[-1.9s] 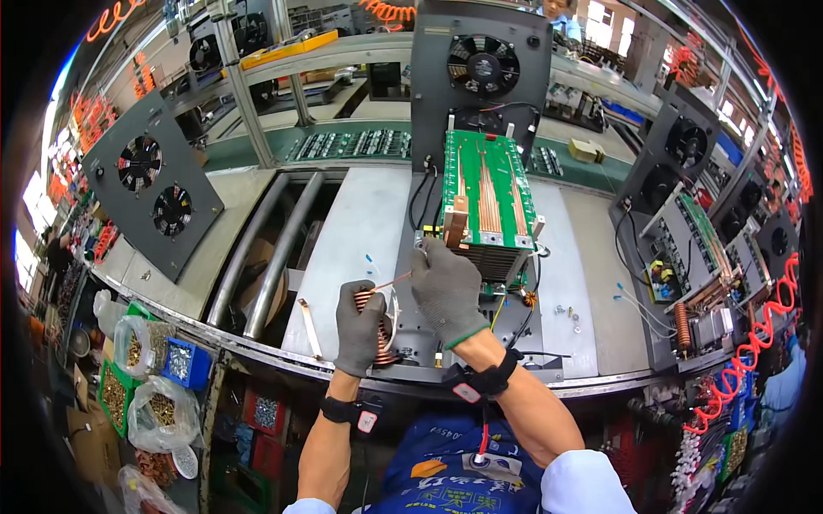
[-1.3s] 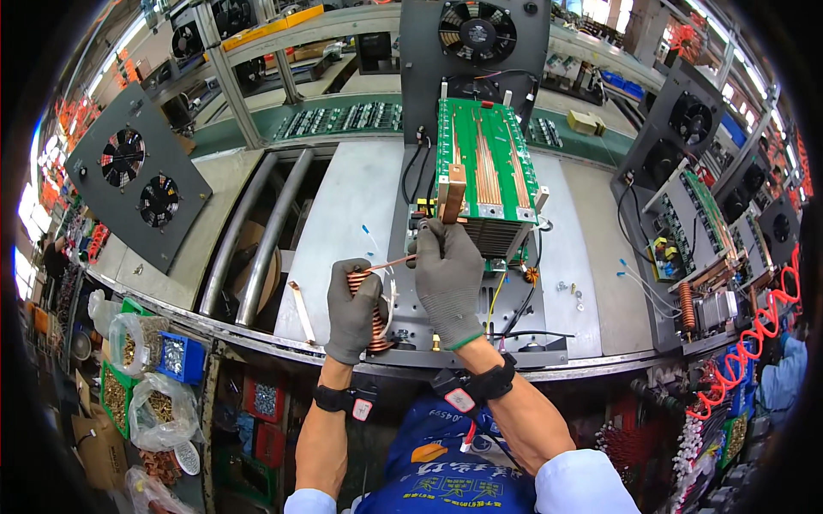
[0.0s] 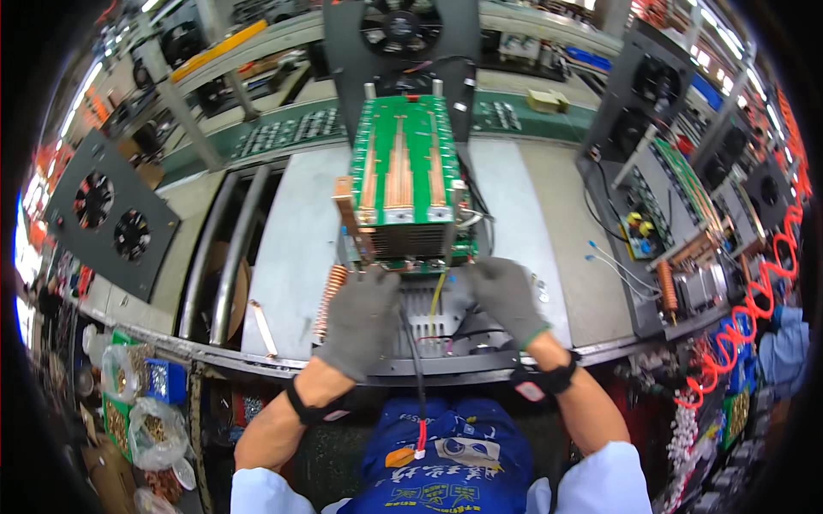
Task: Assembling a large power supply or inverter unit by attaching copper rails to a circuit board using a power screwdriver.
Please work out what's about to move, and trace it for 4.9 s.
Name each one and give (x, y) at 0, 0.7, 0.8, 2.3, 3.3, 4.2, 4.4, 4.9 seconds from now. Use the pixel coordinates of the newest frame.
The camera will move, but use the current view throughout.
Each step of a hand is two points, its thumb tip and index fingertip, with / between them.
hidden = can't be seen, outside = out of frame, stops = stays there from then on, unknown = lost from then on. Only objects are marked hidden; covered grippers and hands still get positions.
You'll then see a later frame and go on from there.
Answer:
copper wire coil: (331, 302) (330, 301) (328, 301) (316, 300) (285, 305) (287, 303) stops
black cable with red end and white plug: (418, 379) (422, 377) (424, 378) (408, 379) (350, 378) (346, 375) (346, 373) (368, 368)
yellow wire: (438, 292) (438, 292) (438, 292) hidden hidden (377, 309) (376, 299) (373, 270)
left hand: (396, 299)/(397, 279) (411, 275)/(405, 272) (408, 275)/(401, 273) (387, 279)/(385, 278) (353, 283)/(350, 282) (344, 292)/(343, 289) (351, 280)/(360, 279) (363, 274)/(373, 271)
right hand: (467, 269)/(472, 275) (489, 273)/(481, 272) (457, 283)/(445, 286) (404, 264)/(395, 268) (358, 272)/(355, 278) (409, 312)/(404, 301) (406, 322)/(399, 315) (397, 278)/(398, 272)

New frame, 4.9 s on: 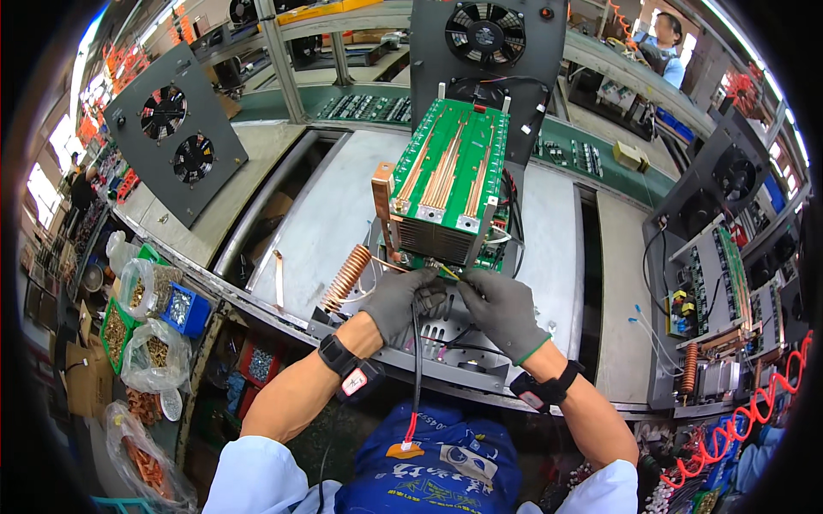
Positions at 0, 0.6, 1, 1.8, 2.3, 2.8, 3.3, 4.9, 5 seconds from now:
copper wire coil: (347, 278) (362, 282) (362, 283) (348, 267) (350, 267) (350, 272) (359, 284) stops
black cable with red end and white plug: (418, 365) (436, 370) (436, 372) (387, 349) (388, 342) (389, 354) (423, 380) (437, 373) (436, 375)
yellow wire: (449, 272) (464, 277) (463, 279) (438, 280) (435, 280) (434, 284) (469, 305) (481, 303) (480, 304)
left hand: (427, 271)/(438, 271) (447, 274)/(452, 275) (445, 276)/(453, 278) (416, 256)/(430, 250) (419, 250)/(428, 247) (419, 256)/(425, 255) (440, 293)/(446, 289) (459, 277)/(462, 282) (459, 276)/(464, 281)
right hand: (465, 286)/(466, 281) (480, 287)/(481, 287) (481, 296)/(481, 296) (637, 446)/(643, 442) (702, 467)/(700, 469) (725, 462)/(725, 463) unknown

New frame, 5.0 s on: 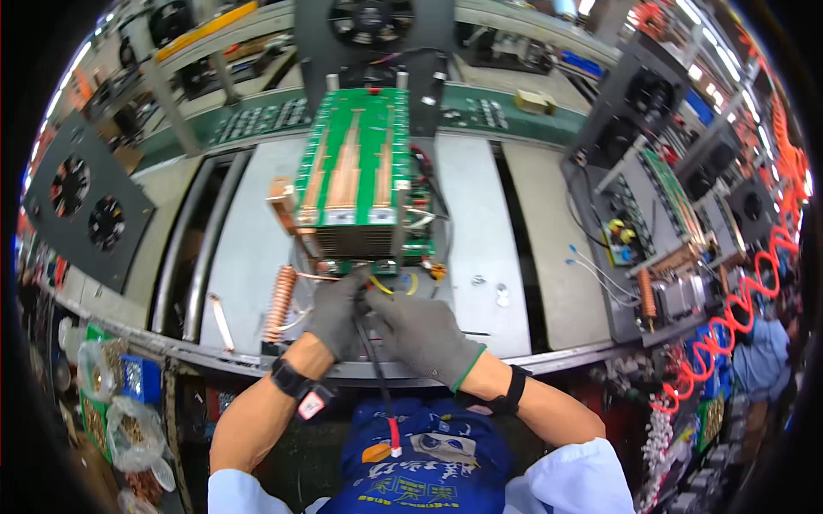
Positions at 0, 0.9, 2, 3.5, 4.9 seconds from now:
copper wire coil: (279, 303) (286, 303) (281, 302) (297, 300) (298, 300)
black cable with red end and white plug: (378, 373) (385, 369) (378, 372) (396, 372) (396, 367)
left hand: (369, 268)/(377, 271) (375, 275)/(377, 273) (368, 278)/(371, 273) (381, 275)/(383, 275) (385, 275)/(385, 274)
right hand: (383, 318)/(381, 304) (444, 274)/(442, 271) (403, 284)/(399, 271) (375, 264)/(374, 257) (372, 263)/(383, 260)

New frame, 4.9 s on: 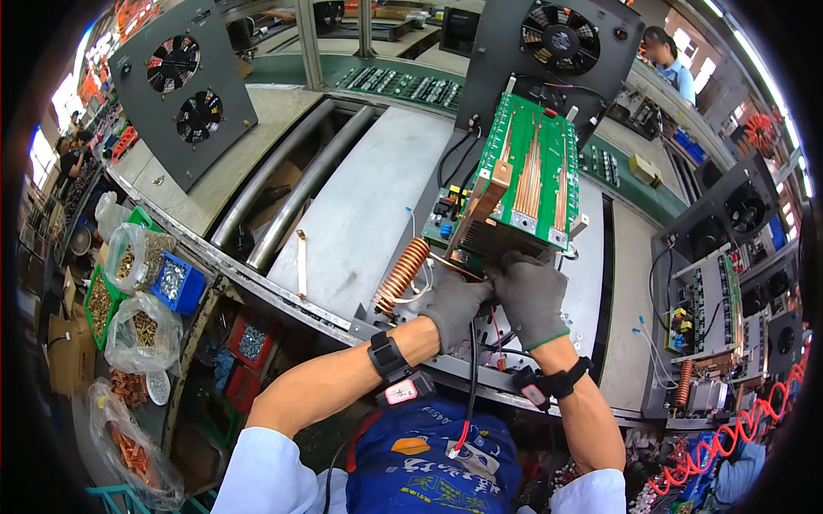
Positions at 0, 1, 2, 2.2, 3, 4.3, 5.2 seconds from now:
left hand: (499, 284)/(497, 283) (493, 282)/(493, 281) (473, 263)/(483, 266) (472, 267)/(484, 271) (464, 262)/(478, 270) stops
right hand: (494, 269)/(503, 270) (499, 274)/(497, 263) (491, 269)/(494, 267) stops

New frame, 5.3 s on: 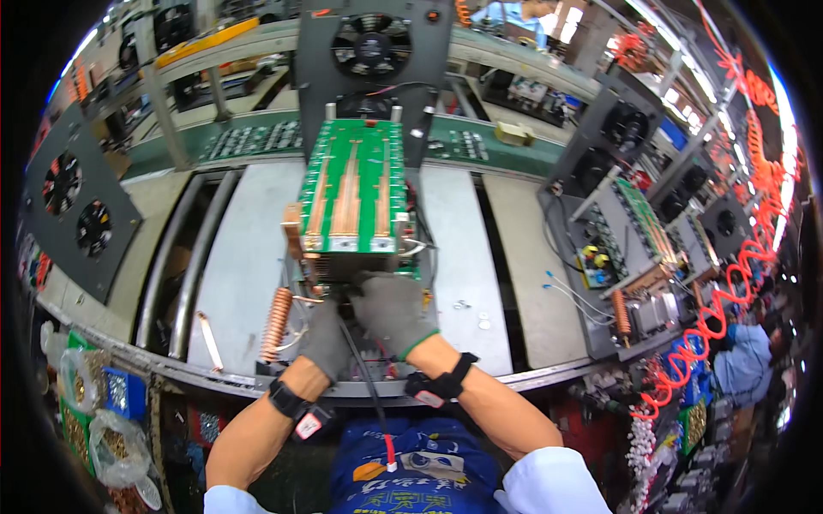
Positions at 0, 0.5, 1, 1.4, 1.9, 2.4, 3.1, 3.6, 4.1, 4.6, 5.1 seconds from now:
copper wire coil: (275, 323) (275, 324) (266, 321) (263, 311) (265, 312) (260, 299) (277, 322) stops
flat copper rail with bent end: (210, 342) (210, 342) (210, 342) (210, 342) (210, 342) (210, 342) (210, 342) (202, 333) (206, 332) (191, 356) (242, 313)
black cable with red end and white plug: (370, 385) (369, 383) (364, 394) (356, 390) (354, 391) (346, 390) (382, 389) stops
yellow wire: hidden hidden hidden hidden (373, 304) (364, 297) (388, 318) stops
left hand: (337, 290)/(358, 292) (333, 284)/(356, 284) (313, 283)/(333, 276) (310, 269)/(328, 267) (309, 262)/(327, 262) (312, 282)/(319, 263) (198, 319)/(196, 325) (202, 324)/(192, 323) (213, 329)/(202, 326) (193, 318)/(188, 318) (267, 310)/(274, 295)
right hand: (353, 288)/(364, 288) (346, 289)/(355, 287) (342, 288)/(341, 288) (333, 278)/(334, 276) (551, 422)/(546, 426) (560, 484)/(561, 484) (568, 452)/(569, 454) (563, 462)/(562, 463) (537, 365)/(537, 354) (515, 360)/(517, 349) (493, 306)/(491, 292)

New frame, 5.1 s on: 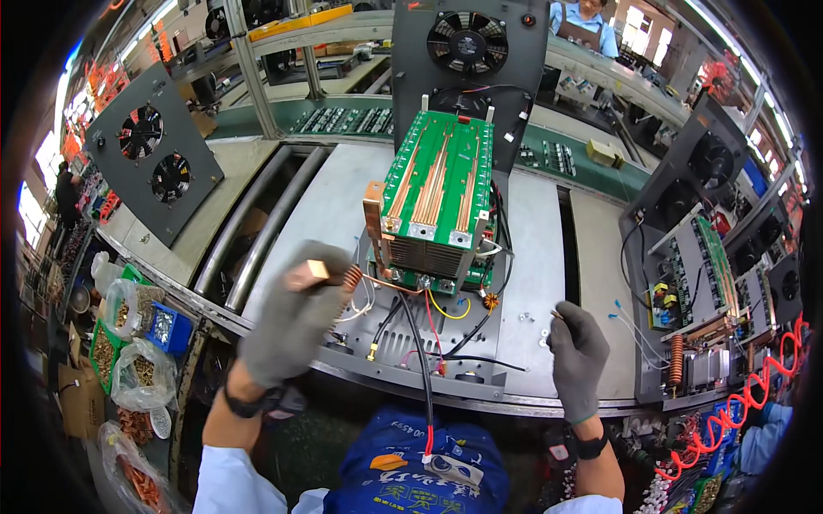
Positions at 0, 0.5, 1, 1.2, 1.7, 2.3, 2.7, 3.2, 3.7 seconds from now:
flat copper rail with bent end: (306, 276) (444, 264) (473, 251) (465, 255) (471, 260) (458, 255) stops
small silver bolt: (556, 314) (514, 282) (469, 229) (457, 233) stops
left hand: (333, 280)/(343, 267) (468, 275)/(472, 266) (476, 269)/(463, 277) (478, 271)/(467, 278) (473, 281)/(466, 278) (521, 330)/(527, 321) (526, 316)/(524, 315) (542, 322)/(546, 312) (488, 323)/(495, 328)
right hand: (556, 324)/(557, 309) (521, 294)/(519, 274) (476, 242)/(474, 225) (466, 240)/(467, 228) (540, 267)/(538, 247) (539, 345)/(541, 339) (534, 349)/(538, 345) (537, 339)/(541, 336) (497, 333)/(498, 326)

